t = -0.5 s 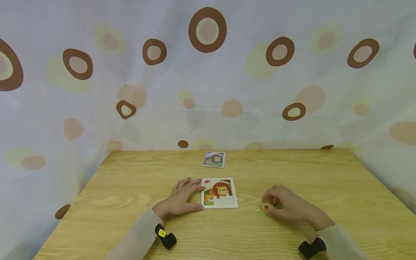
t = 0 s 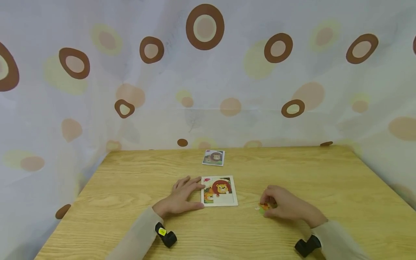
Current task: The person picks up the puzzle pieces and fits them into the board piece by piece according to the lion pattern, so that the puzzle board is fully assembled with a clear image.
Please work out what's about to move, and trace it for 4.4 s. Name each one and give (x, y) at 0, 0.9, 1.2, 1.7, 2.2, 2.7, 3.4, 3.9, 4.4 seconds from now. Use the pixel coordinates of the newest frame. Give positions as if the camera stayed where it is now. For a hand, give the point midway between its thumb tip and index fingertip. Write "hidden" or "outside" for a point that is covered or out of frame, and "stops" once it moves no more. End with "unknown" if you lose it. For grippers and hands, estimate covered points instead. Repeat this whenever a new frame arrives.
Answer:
orange and green puzzle piece: (264, 208) (251, 184) (239, 185) (223, 193) (216, 195) stops
right hand: (264, 206) (251, 186) (240, 184) (226, 190) (219, 192) stops

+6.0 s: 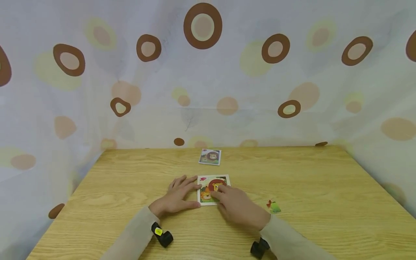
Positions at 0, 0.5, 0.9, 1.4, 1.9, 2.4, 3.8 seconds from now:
green puzzle piece with red-brown tip: (274, 207) (274, 207) (274, 207) (274, 207) (259, 202) (231, 194) (224, 195)
right hand: (218, 196) (240, 195) (262, 193) (272, 205) (261, 201) (236, 191) (228, 192)

